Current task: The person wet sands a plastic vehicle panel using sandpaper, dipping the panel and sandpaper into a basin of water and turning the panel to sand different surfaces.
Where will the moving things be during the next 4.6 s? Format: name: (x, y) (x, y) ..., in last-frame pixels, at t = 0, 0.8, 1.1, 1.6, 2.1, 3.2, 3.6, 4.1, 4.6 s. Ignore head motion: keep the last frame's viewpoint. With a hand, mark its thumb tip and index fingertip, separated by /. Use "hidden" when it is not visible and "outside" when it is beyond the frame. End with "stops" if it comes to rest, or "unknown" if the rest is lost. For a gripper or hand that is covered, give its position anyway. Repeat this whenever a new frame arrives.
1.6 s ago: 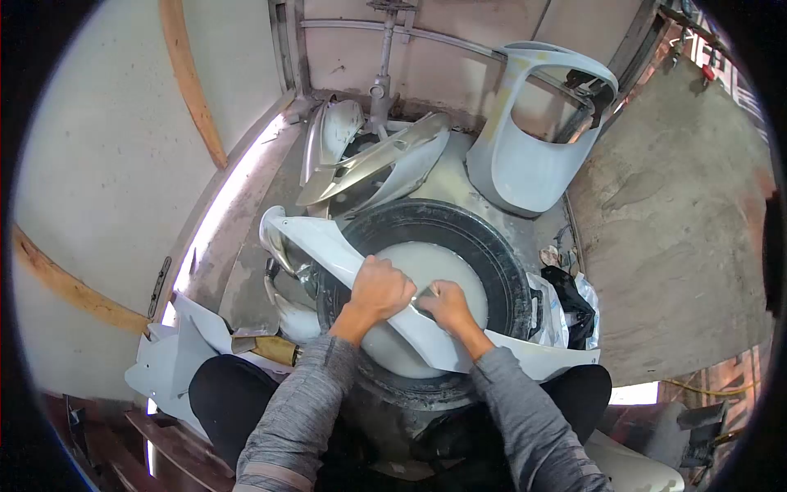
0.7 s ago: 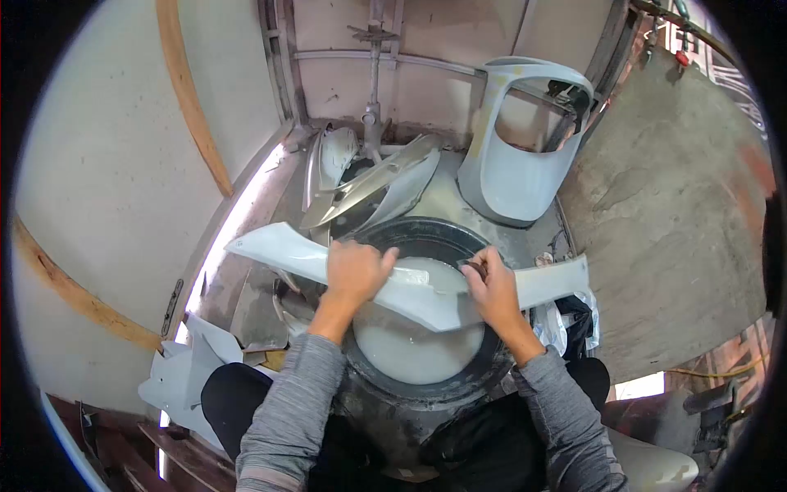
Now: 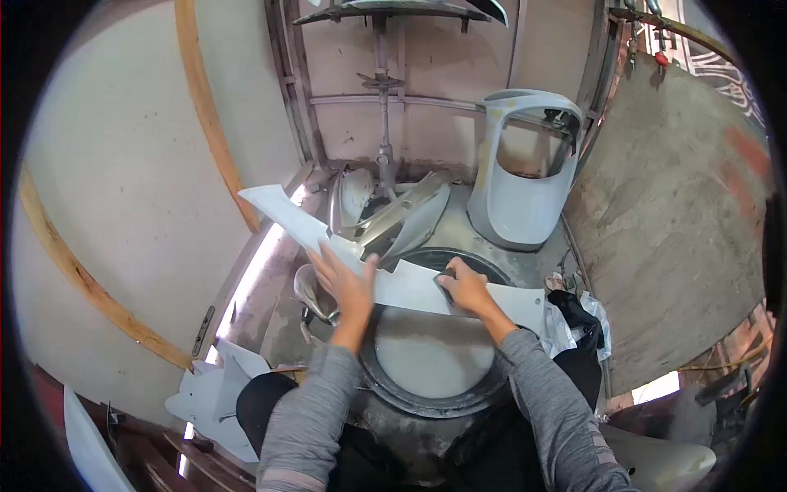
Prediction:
long light grey plastic panel: (387, 285) (357, 246) (365, 239) (374, 249) (367, 267) (377, 270) (375, 268) (365, 259) (363, 245)
dark grey sandpaper piece: (444, 278) (452, 338) (447, 338) (438, 337) (454, 361) (477, 358) (420, 301) (476, 356) (450, 325)
left hand: (372, 260)/(320, 243) (369, 264)/(356, 262) (376, 256)/(362, 253) (385, 270)/(379, 260) (381, 286)/(378, 281) (405, 296)/(402, 297) (406, 299)/(404, 302) (397, 283)/(396, 282) (398, 273)/(395, 274)
right hand: (439, 279)/(447, 273) (457, 332)/(459, 324) (477, 351)/(478, 348) (440, 336)/(437, 326) (456, 356)/(457, 353) (482, 355)/(484, 353) (429, 306)/(423, 292) (481, 349)/(485, 347) (451, 326)/(453, 315)

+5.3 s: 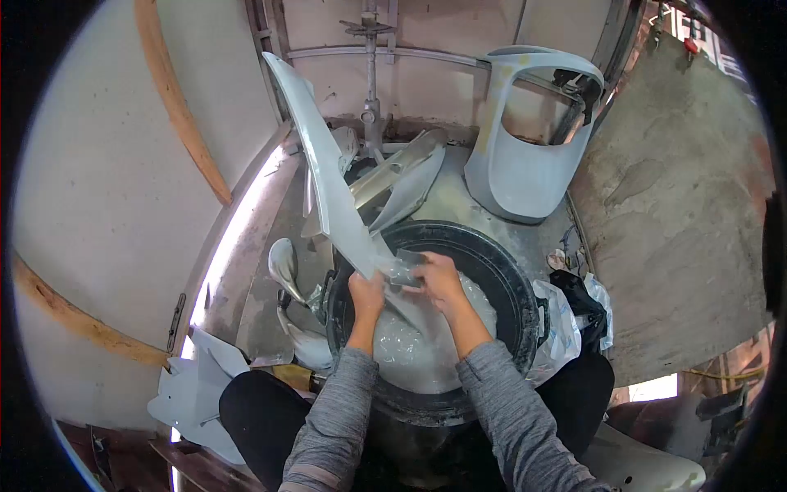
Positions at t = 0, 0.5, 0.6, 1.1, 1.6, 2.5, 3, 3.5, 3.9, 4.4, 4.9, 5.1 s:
long light grey plastic panel: (346, 226) (343, 225) (344, 225) (372, 217) (442, 211) (439, 206) (344, 201) (358, 178) (314, 191) (336, 190) (351, 134) (350, 135)
dark grey sandpaper piece: (407, 267) (466, 337) (471, 345) (428, 282) (454, 271) (438, 244) (460, 276) (494, 248) (435, 292) (458, 312) (461, 318) (462, 320)
left hand: (384, 264)/(381, 265) (385, 261)/(381, 261) (385, 262)/(381, 263) (410, 270)/(403, 271) (448, 253)/(432, 239) (401, 249)/(412, 241) (291, 210)/(307, 209) (310, 186)/(311, 185) (267, 191)/(271, 191) (348, 205)/(331, 188) (352, 152)/(341, 140) (352, 155)/(343, 143)
right hand: (412, 272)/(409, 255) (467, 329)/(467, 323) (480, 336)/(482, 334) (429, 281)/(429, 268) (456, 269)/(461, 260) (444, 234)/(445, 226) (459, 273)/(464, 263) (487, 253)/(490, 241) (435, 293)/(435, 282) (453, 306)/(453, 301) (462, 338)/(458, 335) (464, 310)/(462, 301)

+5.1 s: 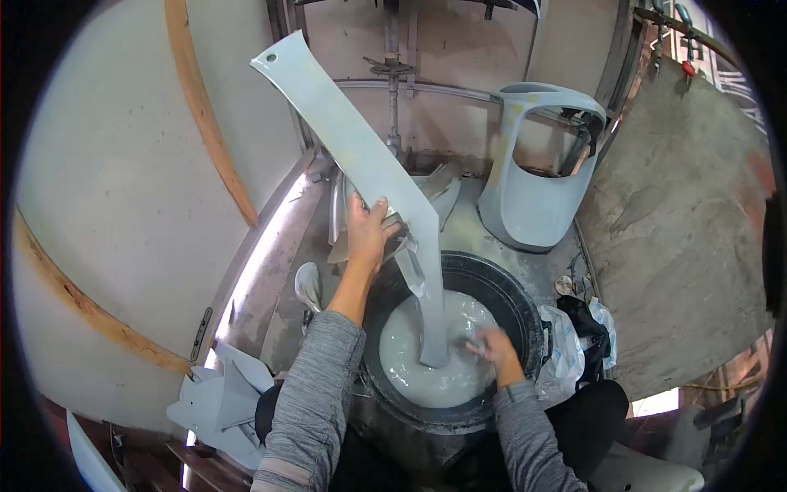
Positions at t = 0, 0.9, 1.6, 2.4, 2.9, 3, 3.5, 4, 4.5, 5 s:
long light grey plastic panel: (384, 180) (389, 187) (363, 204) (373, 207) (372, 206) (371, 207) (386, 195) (395, 192) (397, 192) (387, 187)
dark grey sandpaper piece: (475, 341) (478, 368) (437, 318) (445, 327) (454, 327) (469, 352) (462, 334) (455, 291) (461, 324) (464, 346)
left hand: (386, 198)/(377, 186) (398, 203)/(383, 191) (373, 219)/(351, 207) (379, 219)/(358, 209) (378, 220)/(358, 208) (376, 221)/(355, 210) (391, 212)/(370, 193) (402, 210)/(380, 189) (404, 210)/(380, 188) (423, 238)/(399, 215)
right hand: (477, 332)/(474, 324) (483, 358)/(486, 359) (431, 337)/(433, 319) (438, 345)/(445, 327) (448, 344)/(450, 326) (467, 355)/(471, 347) (477, 319)/(474, 313) (461, 294)/(461, 281) (437, 282)/(438, 255) (467, 347)/(469, 335)

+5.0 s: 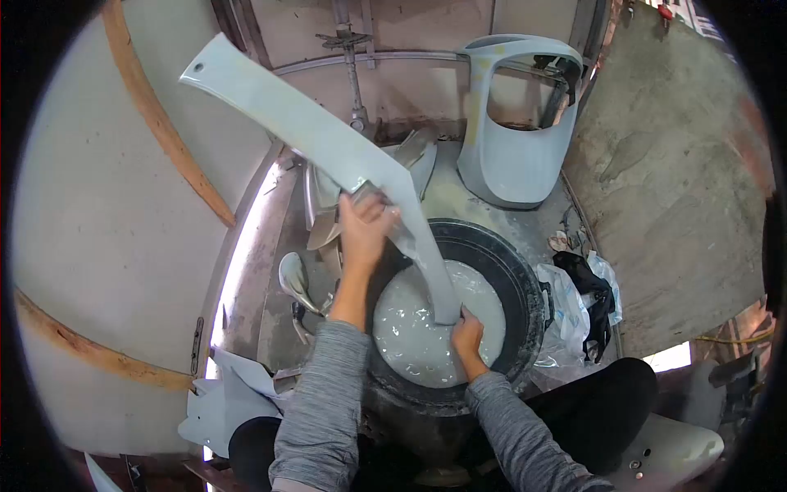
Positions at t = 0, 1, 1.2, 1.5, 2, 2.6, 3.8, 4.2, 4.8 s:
long light grey plastic panel: (350, 161) (323, 170) (322, 172) (307, 179) (292, 194) (307, 187) (309, 198) (302, 202) (315, 192)
dark grey sandpaper piece: (460, 319) (453, 299) (453, 302) (472, 311) (429, 304) (436, 275) (447, 296) hidden hidden
left hand: (395, 211)/(365, 190) (388, 233)/(380, 217) (387, 233)/(379, 218) (375, 237)/(366, 223) (360, 243)/(343, 231) (375, 243)/(364, 227) (375, 252)/(364, 235) (373, 255)/(362, 239) (383, 250)/(374, 236)
right hand: (463, 319)/(464, 306) (455, 307)/(451, 295) (457, 306)/(454, 297) (473, 318)/(476, 318) (433, 316)/(431, 300) (447, 275)/(439, 264) (449, 306)/(448, 292) (457, 308)/(456, 306) (436, 302)/(435, 280)

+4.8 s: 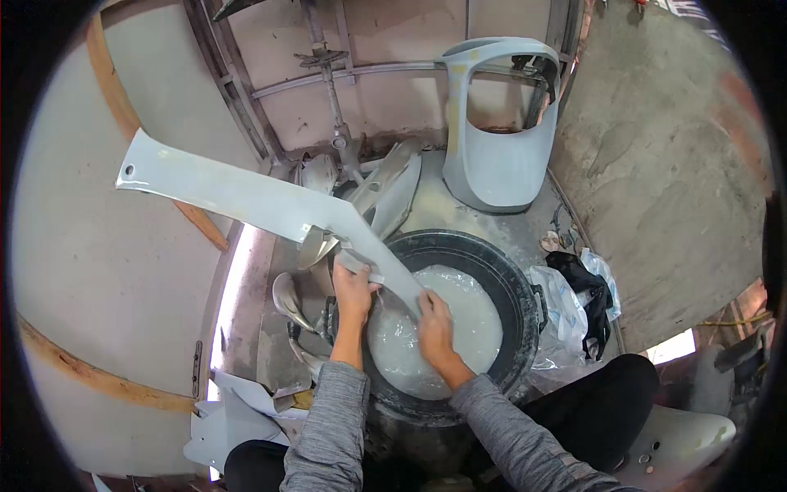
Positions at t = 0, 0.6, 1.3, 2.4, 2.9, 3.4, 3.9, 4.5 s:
long light grey plastic panel: (298, 213) (295, 213) (298, 206) (312, 191) (317, 193) (330, 189) (319, 192) (311, 193)
dark grey sandpaper piece: hidden (447, 315) (455, 324) (421, 267) (415, 251) (408, 234) (462, 343) (462, 332)
left hand: (368, 266)/(358, 252) (365, 265)/(354, 249) (368, 259)/(355, 246) (372, 254)/(364, 235) (373, 261)/(372, 241) (377, 256)/(379, 241) (369, 258)/(367, 234) (366, 258)/(361, 234)
right hand: (425, 313)/(423, 292) (452, 309)/(447, 302) (462, 320)/(460, 313) (433, 271)/(428, 260) (470, 338)/(474, 338) (416, 238)/(408, 222) (467, 338)/(466, 335) (470, 326)/(470, 324)

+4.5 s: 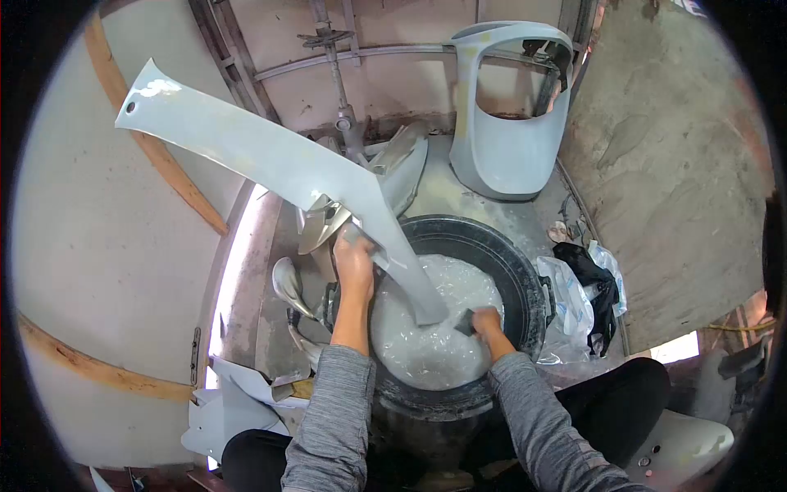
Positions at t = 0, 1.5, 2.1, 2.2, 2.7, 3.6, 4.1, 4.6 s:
long light grey plastic panel: (311, 175) (330, 161) (339, 162) (334, 164) (316, 175) (318, 172) (331, 158) (331, 164)
dark grey sandpaper piece: (466, 322) (456, 315) (465, 290) (473, 314) (462, 304) (436, 268) (415, 240) (479, 336)
left hand: (369, 243)/(364, 218) (390, 238)/(375, 214) (402, 239)/(377, 215) (397, 240)/(376, 219) (368, 227)/(373, 215) (352, 226)/(369, 222) (382, 229)/(372, 216) (389, 236)/(383, 221)
right hand: (474, 316)/(474, 314) (464, 305)/(461, 302) (475, 287)/(470, 280) (483, 309)/(480, 304) (468, 296)/(463, 294) (478, 329)/(483, 330) (428, 243)/(421, 228) (484, 330)/(487, 327)

